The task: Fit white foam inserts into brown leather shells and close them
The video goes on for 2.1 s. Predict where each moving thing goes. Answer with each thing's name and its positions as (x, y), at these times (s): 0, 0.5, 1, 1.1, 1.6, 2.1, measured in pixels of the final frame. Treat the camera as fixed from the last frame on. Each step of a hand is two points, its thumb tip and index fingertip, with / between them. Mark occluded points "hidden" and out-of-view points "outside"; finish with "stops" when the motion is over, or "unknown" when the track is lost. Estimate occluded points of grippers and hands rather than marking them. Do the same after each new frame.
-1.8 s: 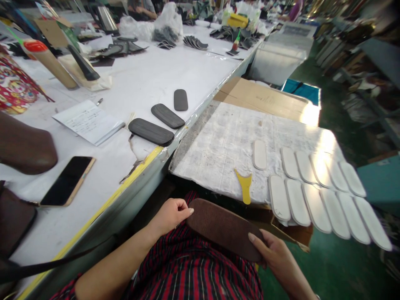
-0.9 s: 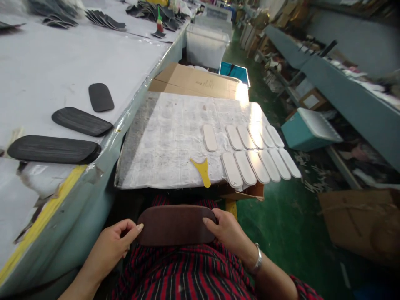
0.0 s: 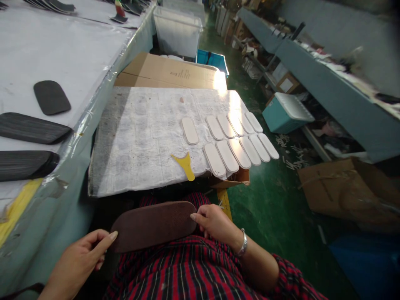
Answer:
left hand: (117, 234)/(109, 245) (119, 235)/(112, 244) (99, 238)/(108, 247) (82, 242)/(100, 246) (118, 246)/(119, 226) (122, 252)/(117, 225)
right hand: (193, 215)/(198, 225) (207, 211)/(211, 215) (154, 246)/(153, 216) (139, 248)/(138, 219) (125, 251)/(120, 226) (121, 272)/(109, 233)

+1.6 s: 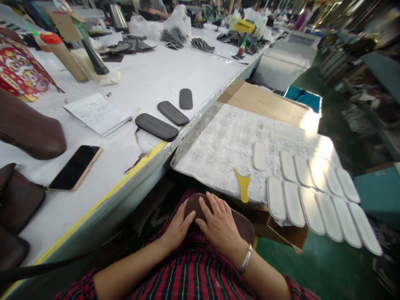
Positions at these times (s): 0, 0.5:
right hand: (199, 219)/(200, 199) (192, 231)/(195, 199)

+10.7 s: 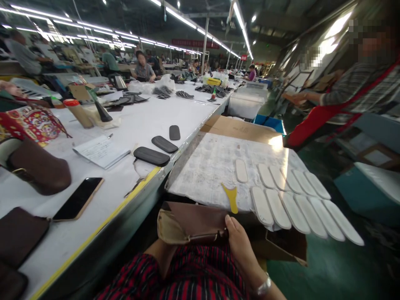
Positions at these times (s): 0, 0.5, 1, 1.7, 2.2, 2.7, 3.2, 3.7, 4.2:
open brown leather shell: (195, 225) (201, 226) (205, 227) (208, 229) (210, 225) (208, 234) (213, 232) (206, 230) (209, 229)

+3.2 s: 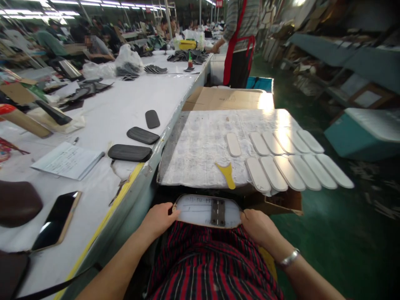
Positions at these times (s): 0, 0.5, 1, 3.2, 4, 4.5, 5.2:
left hand: (176, 208)/(172, 210) (237, 231)/(237, 231) (197, 220)/(202, 210) (175, 203)/(173, 214) (183, 195)/(185, 195) (184, 213)/(177, 194) (173, 208)/(172, 216)
right hand: (239, 215)/(241, 225) (238, 213)/(244, 220) (237, 215)/(240, 223) (241, 216)/(244, 226) (231, 201)/(234, 210) (236, 213)/(240, 224) (240, 216)/(244, 228)

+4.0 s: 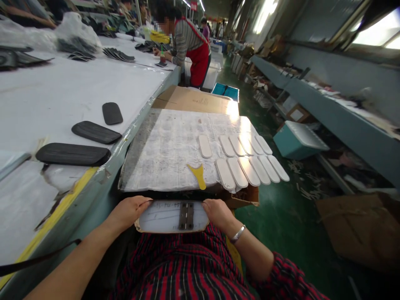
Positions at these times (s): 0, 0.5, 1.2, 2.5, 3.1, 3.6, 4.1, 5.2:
left hand: (152, 203)/(155, 202) (152, 222)/(145, 201) (140, 218)/(138, 228) (136, 220)/(138, 227) (136, 218)/(135, 226) (143, 213)/(134, 227) (144, 211)/(140, 220) unknown
right hand: (202, 203)/(205, 212) (207, 215)/(210, 225) (211, 217)/(213, 228) (207, 215)/(213, 226) (209, 215)/(212, 225) (208, 214)/(212, 225) (209, 213)/(211, 224) (200, 236)/(201, 232)

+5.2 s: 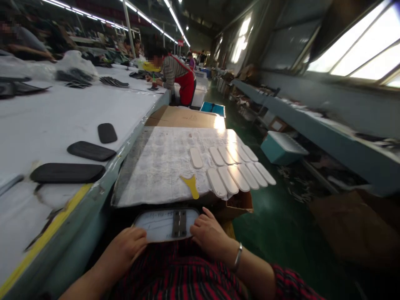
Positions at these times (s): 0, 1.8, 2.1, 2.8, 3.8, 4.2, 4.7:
open brown leather shell: (166, 230) hidden (169, 229) (170, 244) (171, 237) (166, 235) (167, 233)
white oval foam insert: (216, 182) (217, 179) (214, 182) (174, 232) (171, 223) stops
right hand: (195, 239)/(196, 236) (222, 188)/(226, 189) (212, 187)/(213, 186) (195, 222)/(187, 216) (191, 215)/(184, 209) (191, 217)/(185, 209) (190, 218)/(187, 208)

